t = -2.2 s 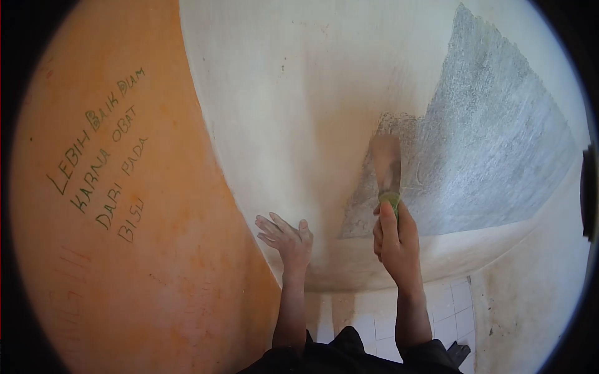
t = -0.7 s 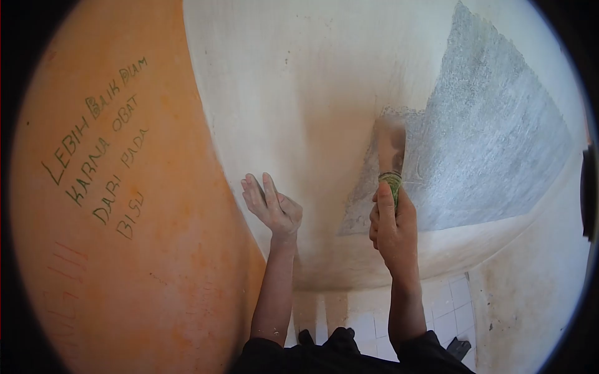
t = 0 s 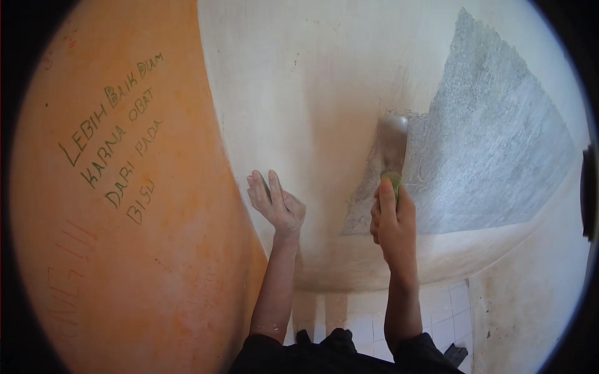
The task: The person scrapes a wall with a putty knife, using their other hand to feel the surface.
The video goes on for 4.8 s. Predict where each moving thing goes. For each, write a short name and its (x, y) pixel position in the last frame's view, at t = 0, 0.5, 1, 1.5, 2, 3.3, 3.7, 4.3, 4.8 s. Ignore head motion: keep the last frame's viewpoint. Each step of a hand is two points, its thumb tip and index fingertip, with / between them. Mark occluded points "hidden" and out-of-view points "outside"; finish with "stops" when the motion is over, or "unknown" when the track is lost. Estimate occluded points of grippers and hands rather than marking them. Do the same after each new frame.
putty knife with green handle: (391, 170) (394, 171) (395, 173) (399, 169) (399, 168) (414, 152) (418, 164) (451, 122) (423, 172)
left hand: (283, 192)/(268, 171) (282, 192)/(268, 172) (283, 192)/(268, 172) (282, 193)/(268, 173) (280, 193)/(270, 173) (320, 224)/(287, 212) (320, 224)/(286, 212) (327, 223)/(288, 210) (317, 211)/(283, 197)
right hand: (385, 183)/(377, 198) (389, 183)/(380, 199) (389, 183)/(378, 196) (397, 179)/(387, 196) (396, 182)/(386, 199) (427, 167)/(405, 186) (427, 175)/(416, 203) (461, 129)/(446, 160) (433, 175)/(421, 206)

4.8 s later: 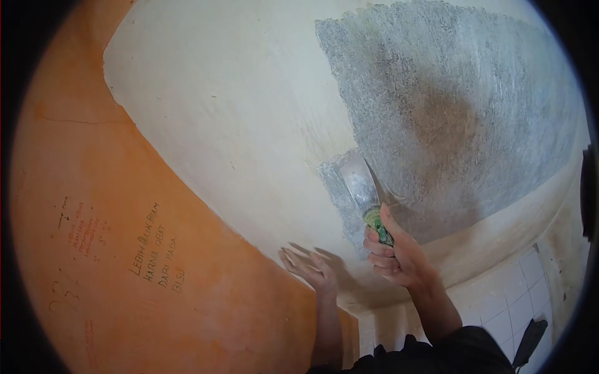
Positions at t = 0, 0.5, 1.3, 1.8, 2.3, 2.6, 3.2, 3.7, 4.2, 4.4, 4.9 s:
putty knife with green handle: (370, 206) (374, 196) (366, 202) (361, 208) (351, 180) (351, 151) (355, 201) (370, 214) (355, 163) (365, 204) (353, 201)
left hand: (316, 253)/(286, 249) (296, 245)/(274, 235) (294, 248)/(277, 238) (294, 248)/(276, 238) (295, 248)/(277, 238) (295, 249)/(278, 239) (309, 256)/(283, 249) (324, 261)/(293, 253) stops
right hand: (384, 204)/(375, 239) (390, 194)/(390, 231) (379, 202)/(375, 233) (374, 206)/(368, 241) (373, 176)/(365, 218) (371, 149)/(362, 192) (375, 200)/(370, 237) (383, 206)/(379, 241) (375, 159)/(367, 201) (380, 198)/(374, 232) (369, 197)/(364, 236)

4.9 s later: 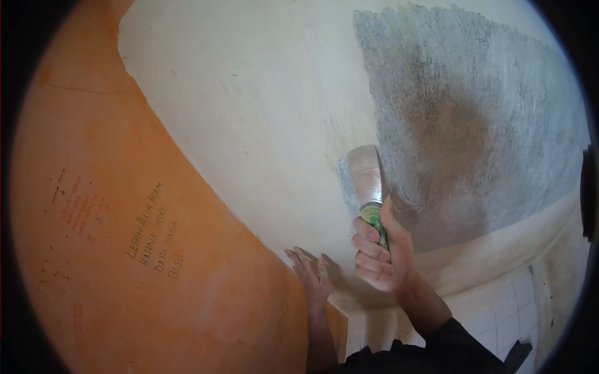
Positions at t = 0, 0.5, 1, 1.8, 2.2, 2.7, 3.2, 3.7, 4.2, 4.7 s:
putty knife with green handle: (370, 202) (383, 214) (385, 199) (396, 210) (390, 206) (372, 158) (380, 211) (355, 183) (364, 215) (350, 181)
right hand: (385, 199)/(377, 239) (396, 212)/(392, 247) (401, 196)/(394, 234) (409, 204)/(403, 241) (403, 198)/(395, 236) (393, 162)/(385, 207) (396, 207)/(389, 246) (373, 177)/(367, 224) (380, 212)/(372, 248) (370, 178)/(361, 223)

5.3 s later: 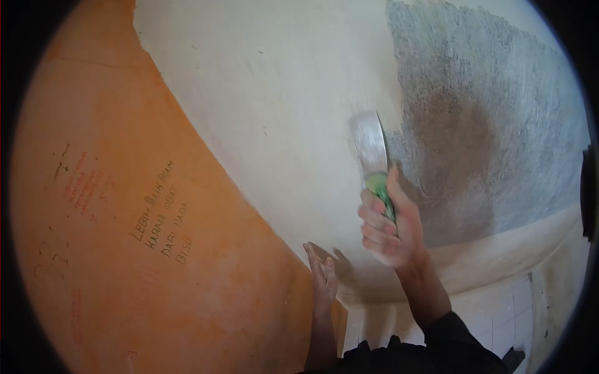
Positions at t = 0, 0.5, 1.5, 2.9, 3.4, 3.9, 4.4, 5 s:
putty knife with green handle: (375, 170) (385, 201) (383, 146) (372, 166) (367, 213) (371, 203) (363, 198) (368, 203)
left hand: (330, 259)/(308, 246) (330, 260)/(308, 246) (338, 261)/(315, 246) (334, 262)/(314, 249) (367, 234)/(375, 226) (366, 222)/(378, 212) (358, 216)/(373, 212) (360, 220)/(378, 218)
right hand: (393, 179)/(386, 214) (403, 199)/(393, 237) (403, 151)/(389, 195) (391, 170)/(376, 209) (388, 208)/(355, 226) (486, 231)/(502, 217) (467, 223)/(494, 209) unknown

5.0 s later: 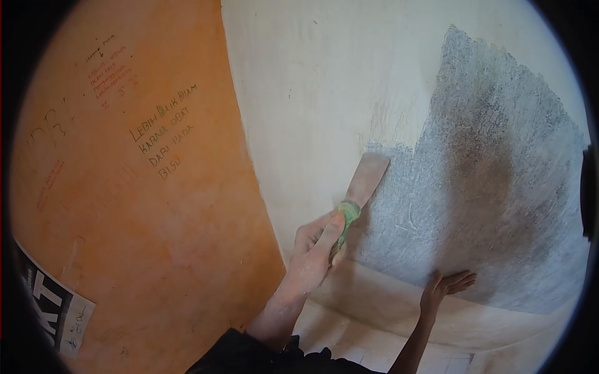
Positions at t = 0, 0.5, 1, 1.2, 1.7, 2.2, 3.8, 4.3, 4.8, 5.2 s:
putty knife with green handle: (353, 201) (363, 172) (353, 181) (359, 183) (360, 192) (350, 170) (363, 181) (357, 198) (356, 197) (361, 200)
left hand: (338, 212)/(356, 220) (352, 190)/(368, 200) (335, 193)/(354, 201) (347, 195)/(362, 203) (346, 201)/(361, 213) (333, 187)/(350, 194) (353, 190)/(364, 196) (348, 206)/(358, 210) (350, 205)/(361, 207) (354, 206)/(366, 211)

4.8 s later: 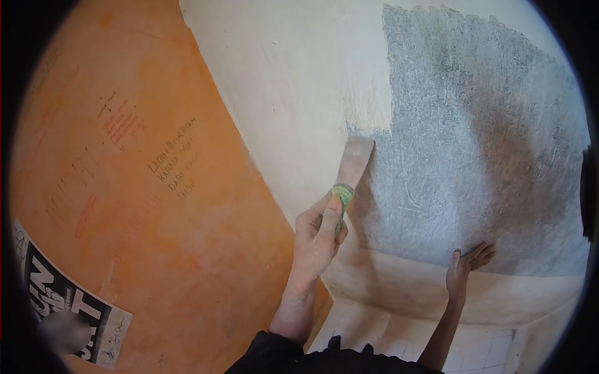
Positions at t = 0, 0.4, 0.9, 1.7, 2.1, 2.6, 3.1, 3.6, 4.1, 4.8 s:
putty knife with green handle: (344, 185) (348, 186) (347, 181) (349, 198) (362, 191) (385, 191) (386, 194) (396, 196) (384, 188) (387, 186)
left hand: (338, 193)/(353, 193) (341, 193)/(357, 196) (331, 188)/(359, 196) (340, 189)/(352, 211) (351, 187)/(372, 212) (371, 194)/(395, 218) (370, 197)/(398, 213) (372, 195)/(402, 211) (368, 195)/(393, 212) (370, 195)/(396, 213)
right hand: (457, 251)/(486, 243) (458, 252)/(487, 244) (460, 245)/(492, 235) (500, 145)/(518, 114) (501, 146)/(517, 115) unknown

